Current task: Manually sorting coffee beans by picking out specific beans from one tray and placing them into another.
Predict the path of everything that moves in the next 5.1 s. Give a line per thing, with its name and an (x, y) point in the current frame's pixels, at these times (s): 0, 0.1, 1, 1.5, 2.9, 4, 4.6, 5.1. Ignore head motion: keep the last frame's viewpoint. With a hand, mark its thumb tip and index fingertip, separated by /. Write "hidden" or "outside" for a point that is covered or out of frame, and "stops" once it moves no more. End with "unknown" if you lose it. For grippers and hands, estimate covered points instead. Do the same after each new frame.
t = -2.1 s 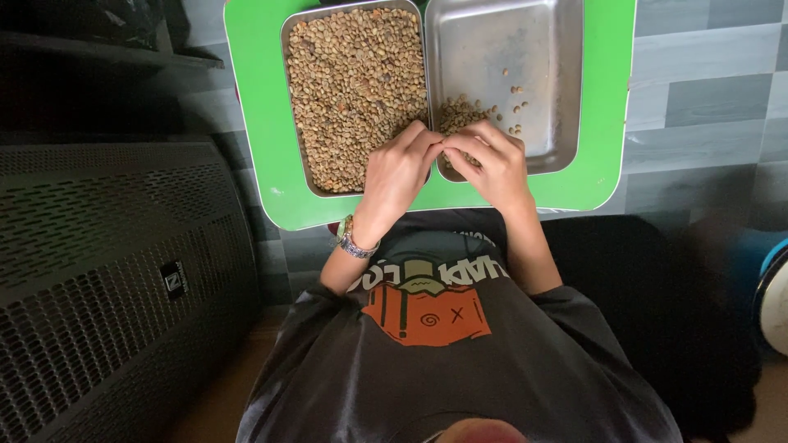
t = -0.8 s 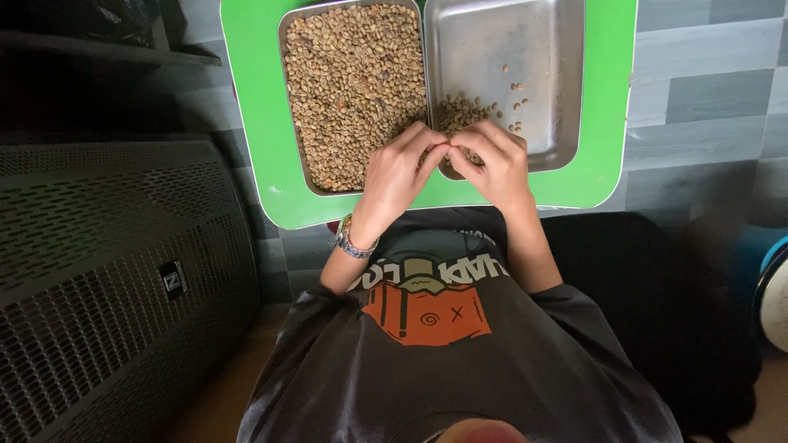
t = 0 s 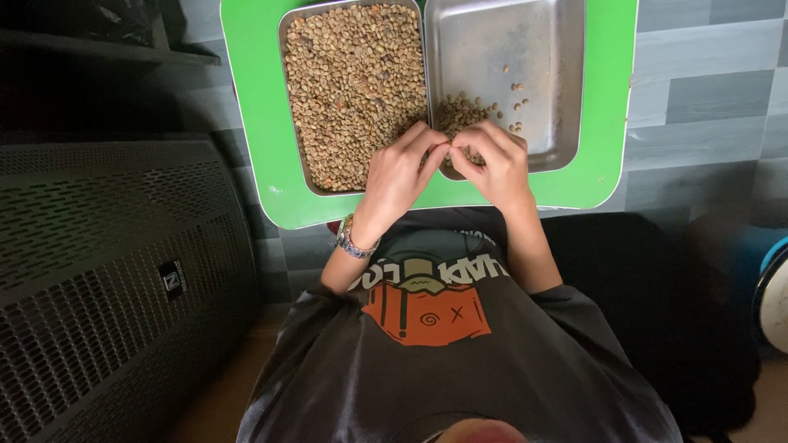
small tan coffee bean: hidden hidden hidden hidden hidden (431, 142) (457, 138) hidden
left hand: (444, 144)/(442, 151) (445, 143)/(444, 152) (356, 436)/(400, 393) (360, 423)/(401, 399) (366, 171)/(347, 149) (432, 141)/(424, 153) (456, 140)/(443, 159) (379, 107)/(377, 100)
right hand: (458, 135)/(453, 144) (457, 136)/(453, 143) (461, 147)/(463, 144) (459, 149)/(462, 145) (468, 127)/(472, 135) (450, 140)/(456, 133) (456, 136)/(456, 135) (468, 135)/(471, 133)

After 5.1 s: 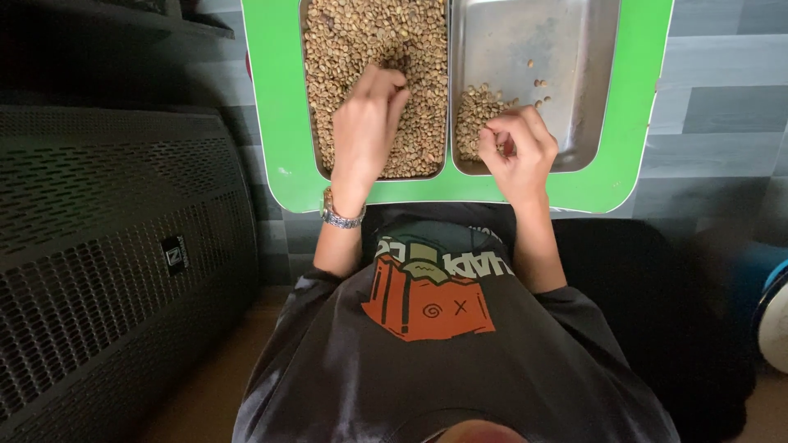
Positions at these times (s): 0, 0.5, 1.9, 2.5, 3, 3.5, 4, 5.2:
left hand: (399, 92)/(397, 85) (406, 85)/(404, 76) (471, 132)/(465, 133) (457, 117)/(452, 118) (416, 101)/(411, 90) (410, 100)/(402, 87) (402, 106)/(400, 83) (407, 96)/(406, 95)
right hand: (487, 128)/(490, 126) (486, 128)/(491, 123) (472, 125)/(473, 121) (482, 125)/(481, 128) stops

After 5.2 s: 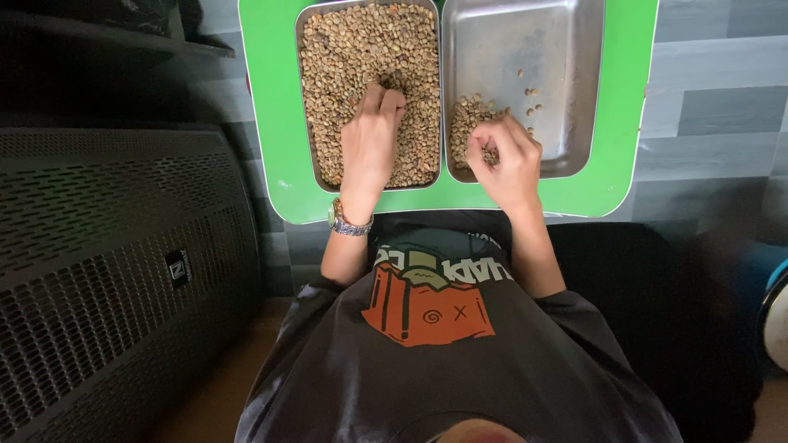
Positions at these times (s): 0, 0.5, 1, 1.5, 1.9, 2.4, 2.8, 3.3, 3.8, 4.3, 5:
small tan coffee bean: hidden (410, 108) (466, 136) hidden hidden hidden hidden hidden hidden hidden hidden
small tan coffee bean: hidden hidden hidden hidden hidden hidden hidden hidden (454, 133) (470, 139) hidden
left hand: (400, 109)/(399, 109) (407, 108)/(404, 110) (468, 140)/(464, 144) (418, 149)/(402, 130) (400, 135)/(384, 119) (395, 111)/(386, 95) (394, 110)/(389, 105) (398, 112)/(395, 112) (451, 134)/(448, 138) (469, 144)/(463, 145) (405, 98)/(394, 93)

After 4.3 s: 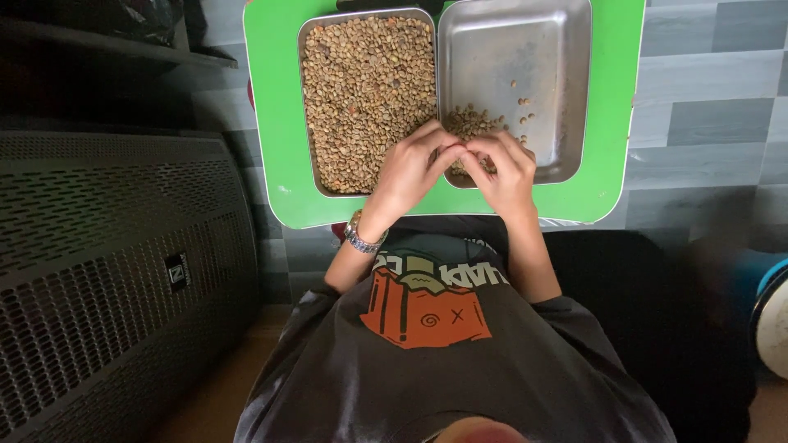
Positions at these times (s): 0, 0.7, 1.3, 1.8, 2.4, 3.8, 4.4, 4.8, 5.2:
left hand: (464, 149)/(458, 151) (402, 106)/(391, 101) (400, 107)/(395, 102) (398, 109)/(397, 106) (394, 97)/(391, 87) (470, 152)/(468, 152) (440, 149)/(433, 144) (405, 153)/(392, 141) (401, 139)/(398, 139)

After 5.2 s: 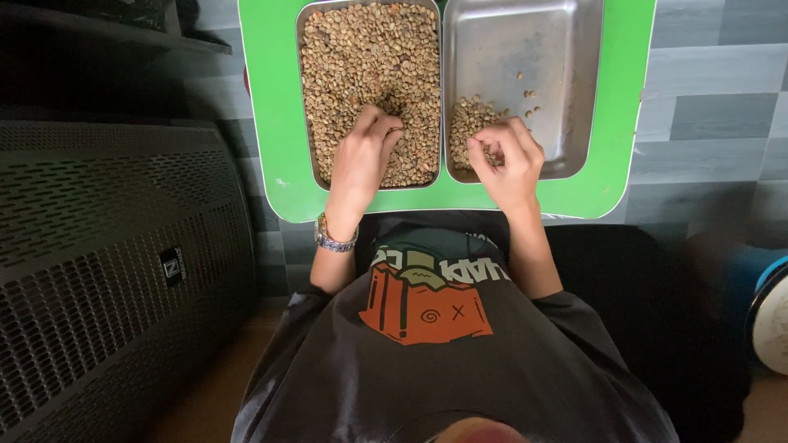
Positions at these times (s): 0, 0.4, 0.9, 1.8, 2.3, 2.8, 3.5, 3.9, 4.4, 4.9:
small tan coffee bean: (403, 128) (422, 129) (465, 145) hidden hidden hidden hidden hidden hidden hidden
small tan coffee bean: hidden hidden hidden hidden hidden (404, 124) (419, 122) (468, 139) stops
left hand: (402, 131)/(399, 132) (421, 130)/(414, 133) (464, 143)/(450, 154) (408, 155)/(394, 146) (401, 147)/(389, 139) (402, 126)/(404, 124) (416, 127)/(419, 124) (460, 138)/(468, 137) (466, 141)/(470, 133) (468, 142)/(470, 134)

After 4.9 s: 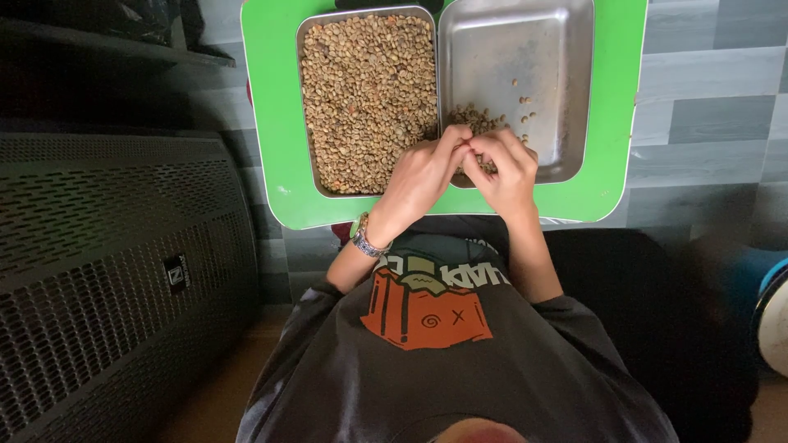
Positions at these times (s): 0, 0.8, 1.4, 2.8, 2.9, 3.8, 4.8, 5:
small tan coffee bean: hidden hidden hidden (430, 138) (441, 140) (462, 148) hidden hidden
left hand: (464, 147)/(466, 138) (395, 130)/(404, 124) (417, 163)/(402, 141) (426, 139)/(421, 142) (439, 141)/(433, 145) (460, 149)/(460, 153) (405, 155)/(387, 141) (404, 150)/(391, 143)

